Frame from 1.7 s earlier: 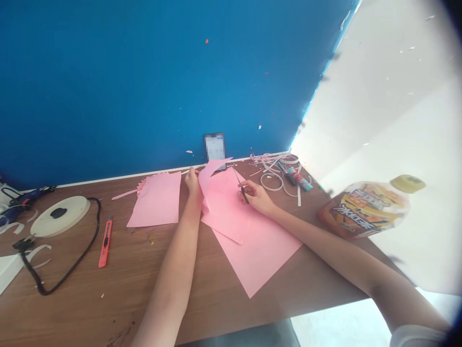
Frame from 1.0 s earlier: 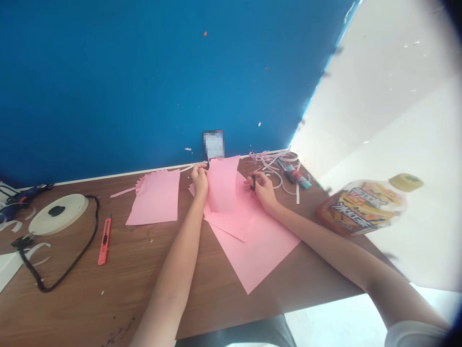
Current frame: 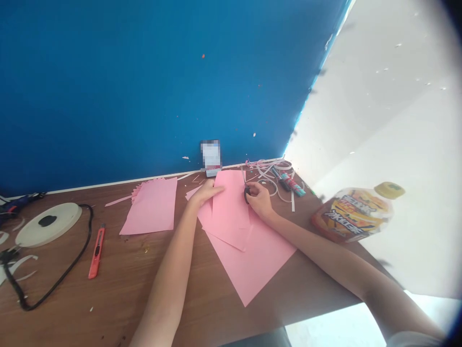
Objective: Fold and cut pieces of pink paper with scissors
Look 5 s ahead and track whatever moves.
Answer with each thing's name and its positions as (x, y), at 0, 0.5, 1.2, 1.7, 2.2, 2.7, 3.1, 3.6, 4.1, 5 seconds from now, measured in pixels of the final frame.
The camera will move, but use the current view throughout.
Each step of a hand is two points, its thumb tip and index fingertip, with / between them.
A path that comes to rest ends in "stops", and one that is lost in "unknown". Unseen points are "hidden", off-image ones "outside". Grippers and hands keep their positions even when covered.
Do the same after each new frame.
small pink paper sheet: (231, 199) (231, 195) (208, 173) stops
left hand: (227, 190)/(227, 186) (228, 197)/(230, 191) (206, 177)/(201, 176) (205, 176)/(199, 177) (208, 177)/(202, 176) (211, 178)/(205, 175) (209, 178)/(202, 176) stops
right hand: (245, 194)/(245, 186) (247, 191)/(247, 182) (242, 195)/(238, 188) stops

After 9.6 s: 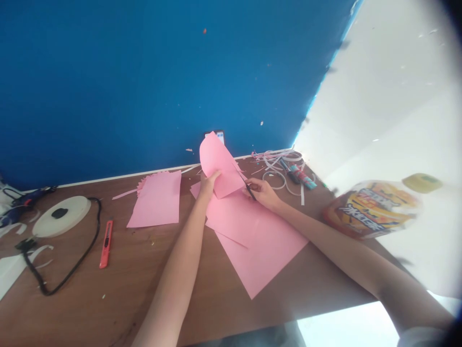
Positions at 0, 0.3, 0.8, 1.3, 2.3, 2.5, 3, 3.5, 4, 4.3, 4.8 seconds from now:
small pink paper sheet: (219, 167) (220, 167) (222, 167) (221, 167) (220, 167) (220, 168) (220, 168) (221, 169) (222, 169) (228, 171) (229, 173)
left hand: (220, 171)/(212, 164) (219, 171)/(212, 165) (223, 173)/(216, 163) (223, 173)/(217, 163) (222, 172)/(215, 162) (222, 172)/(214, 163) (221, 170)/(215, 163) (223, 171)/(216, 163) (226, 173)/(219, 164) (229, 176)/(223, 165) (231, 178)/(225, 167)

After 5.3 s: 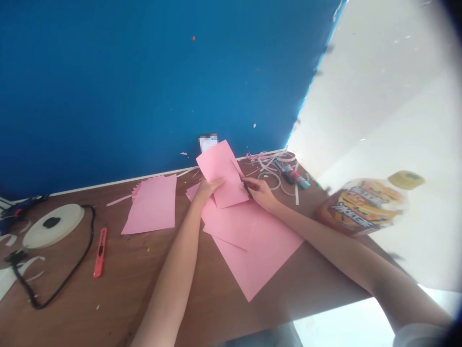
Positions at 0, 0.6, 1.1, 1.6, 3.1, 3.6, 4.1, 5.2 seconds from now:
small pink paper sheet: (223, 174) (223, 175) (223, 178) (226, 181) (231, 188) (232, 188) (230, 186) (232, 191)
left hand: (225, 180)/(220, 169) (226, 181)/(220, 169) (220, 174)/(218, 171) (224, 178)/(221, 172) (229, 185)/(227, 176) (229, 185)/(227, 177) (222, 178)/(222, 173) (225, 180)/(223, 172)

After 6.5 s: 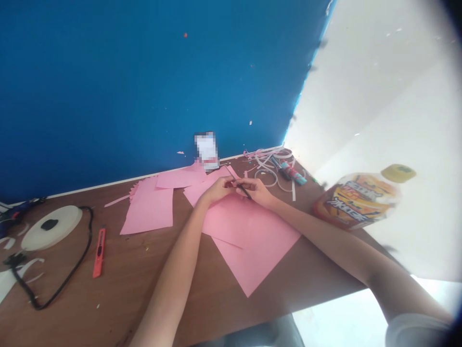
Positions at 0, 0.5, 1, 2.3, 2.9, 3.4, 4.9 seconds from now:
black-handled scissors: (240, 188) (242, 191) (244, 178) (259, 166) (258, 168) (257, 172) (252, 173)
narrow pink paper strip: (233, 174) (231, 174) (225, 172) (216, 171) (217, 165) (231, 169) (255, 178)
left hand: (239, 190)/(243, 184) (228, 175)/(228, 177) (219, 169)/(222, 173) (215, 169)/(217, 174) (217, 165)/(219, 171) (234, 169)/(234, 174) (225, 196)/(222, 183)
right hand: (238, 191)/(233, 186) (239, 194)/(234, 185) (244, 182)/(243, 174) (256, 168)/(263, 160) (260, 172)/(261, 166) (263, 177)/(260, 172) (258, 177)/(257, 172)

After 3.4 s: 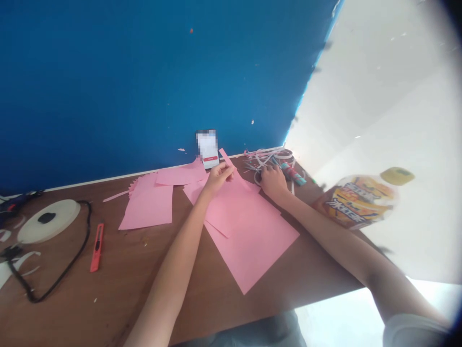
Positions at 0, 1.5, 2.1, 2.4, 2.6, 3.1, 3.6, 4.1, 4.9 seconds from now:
medium pink paper sheet: (228, 206) (222, 208) (216, 216) (226, 221) (228, 218) (223, 203) (226, 203) (227, 213) (227, 217)
narrow pink paper strip: (232, 167) (255, 177) (254, 177) (256, 178) (258, 178) (281, 171) (277, 171) (265, 177) (257, 184)
left hand: (235, 167)/(234, 173) (224, 195)/(222, 181) (216, 198)/(209, 190) (214, 196)/(209, 197) (215, 197)/(209, 197) (208, 199)/(204, 200) (229, 199)/(225, 196) (238, 212)/(231, 207) (242, 208)/(238, 197)
right hand: (263, 176)/(259, 172) (258, 177)/(257, 171) (257, 177)/(256, 171) (258, 176)/(255, 171) (259, 175)/(255, 174) (268, 171)/(265, 172) (271, 171)/(269, 174) (265, 177)/(260, 175) (259, 181)/(253, 183)

